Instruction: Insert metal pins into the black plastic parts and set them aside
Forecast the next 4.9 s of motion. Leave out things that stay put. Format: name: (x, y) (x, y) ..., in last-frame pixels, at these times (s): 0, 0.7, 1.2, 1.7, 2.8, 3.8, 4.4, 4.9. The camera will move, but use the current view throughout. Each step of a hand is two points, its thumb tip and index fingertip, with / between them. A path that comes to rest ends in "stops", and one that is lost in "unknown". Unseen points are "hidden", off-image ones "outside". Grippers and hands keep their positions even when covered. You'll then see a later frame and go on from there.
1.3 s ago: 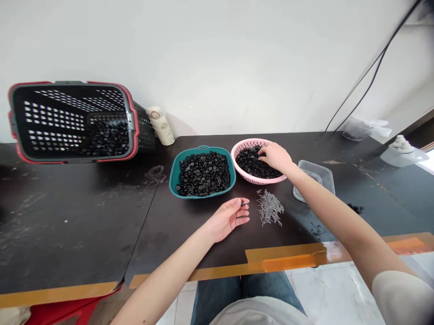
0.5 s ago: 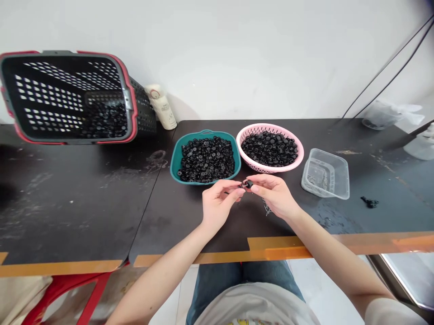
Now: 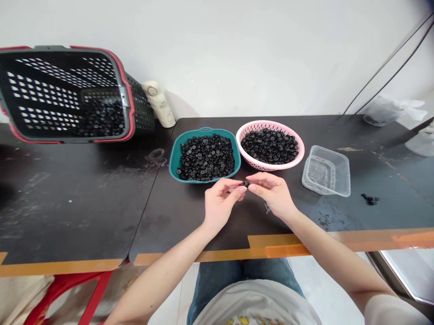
black plastic wheel with metal pin: (244, 184) (240, 188) (240, 195) (242, 195) (245, 193) (244, 196) (246, 196) (248, 196)
black plastic wheel: (247, 183) (244, 187) (243, 195) (245, 195) (247, 193) (246, 196) (248, 196) (250, 196)
left hand: (245, 187)/(241, 185) (249, 193)/(236, 192) (255, 206)/(234, 187) (253, 200)/(249, 189) (251, 198)/(254, 186) (253, 202)/(251, 190) (253, 203)/(254, 191) (254, 203)/(256, 193)
right hand: (247, 188)/(247, 180) (245, 191)/(240, 183) (246, 201)/(235, 194) (247, 194)/(240, 188) (250, 194)/(248, 192) (250, 196)/(240, 196) (250, 199)/(246, 202) (251, 198)/(251, 206)

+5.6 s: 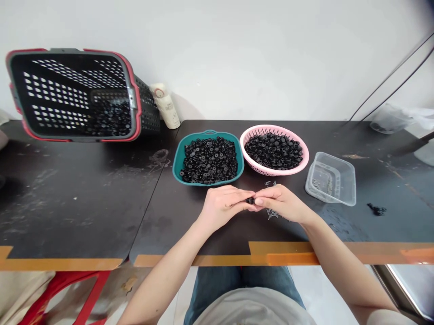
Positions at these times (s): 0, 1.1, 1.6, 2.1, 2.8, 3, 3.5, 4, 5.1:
black plastic wheel with metal pin: (250, 200) (246, 194) (247, 190) (261, 203) (269, 226) (261, 223) (243, 216) (229, 211) hidden
black plastic wheel: (252, 200) (247, 194) (248, 191) (262, 203) (270, 226) (261, 223) (243, 216) (229, 211) hidden
left hand: (257, 208)/(258, 198) (253, 197)/(257, 189) (252, 192)/(259, 187) (272, 210)/(276, 203) (281, 245)/(278, 230) (234, 173)/(229, 171) (220, 157)/(215, 156) (228, 147)/(232, 157) (258, 190)/(263, 189)
right hand: (253, 203)/(252, 212) (250, 193)/(247, 196) (257, 191)/(248, 195) (273, 208)/(267, 213) (276, 238)/(268, 232) (257, 225)/(254, 222) (224, 215)/(221, 207) (275, 204)/(271, 203) (269, 184)/(268, 182)

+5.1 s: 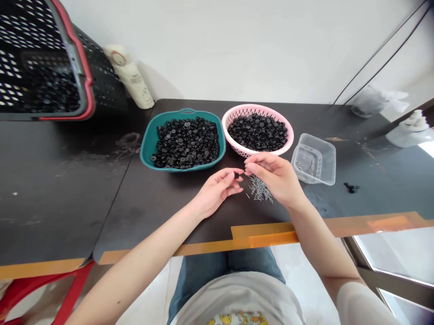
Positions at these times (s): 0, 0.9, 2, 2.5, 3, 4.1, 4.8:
black plastic wheel: (237, 175) (237, 178) (237, 177) (231, 176) (235, 177) (227, 186) (229, 184)
metal pin: (245, 169) (240, 178) (238, 177) (234, 174) (235, 175) hidden hidden
black plastic wheel: hidden hidden hidden (243, 168) (240, 176) (231, 185) (231, 184)
left hand: (236, 174)/(243, 173) (238, 177)/(237, 177) (236, 175)/(239, 173) (234, 182)/(231, 172) (236, 182)/(232, 178) (245, 199)/(216, 186) (236, 188)/(237, 174)
right hand: (248, 166)/(247, 165) (242, 180)/(250, 184) (240, 138)/(237, 138) (242, 178)/(246, 166) (237, 183)/(241, 170) (232, 189)/(221, 186) (232, 182)/(232, 185)

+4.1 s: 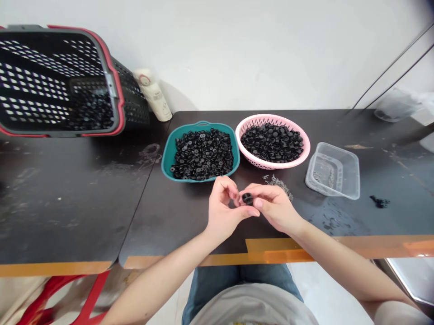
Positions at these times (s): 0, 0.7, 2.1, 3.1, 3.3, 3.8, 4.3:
black plastic wheel: (245, 199) (246, 196) (249, 201) (233, 206) (231, 206) (231, 206) hidden
black plastic wheel: (248, 198) (248, 196) (251, 201) (233, 206) (231, 206) (231, 206) hidden
left hand: (265, 215)/(234, 199) (253, 202)/(255, 188) (261, 213)/(259, 195) (221, 164)/(219, 163) (223, 163)/(222, 163) (225, 148)/(225, 145) (237, 198)/(236, 199)
right hand: (252, 204)/(240, 200) (250, 197)/(249, 199) (255, 204)/(248, 207) (229, 207)/(226, 205) (237, 196)/(233, 194) (259, 208)/(262, 206) (257, 198)/(258, 201)

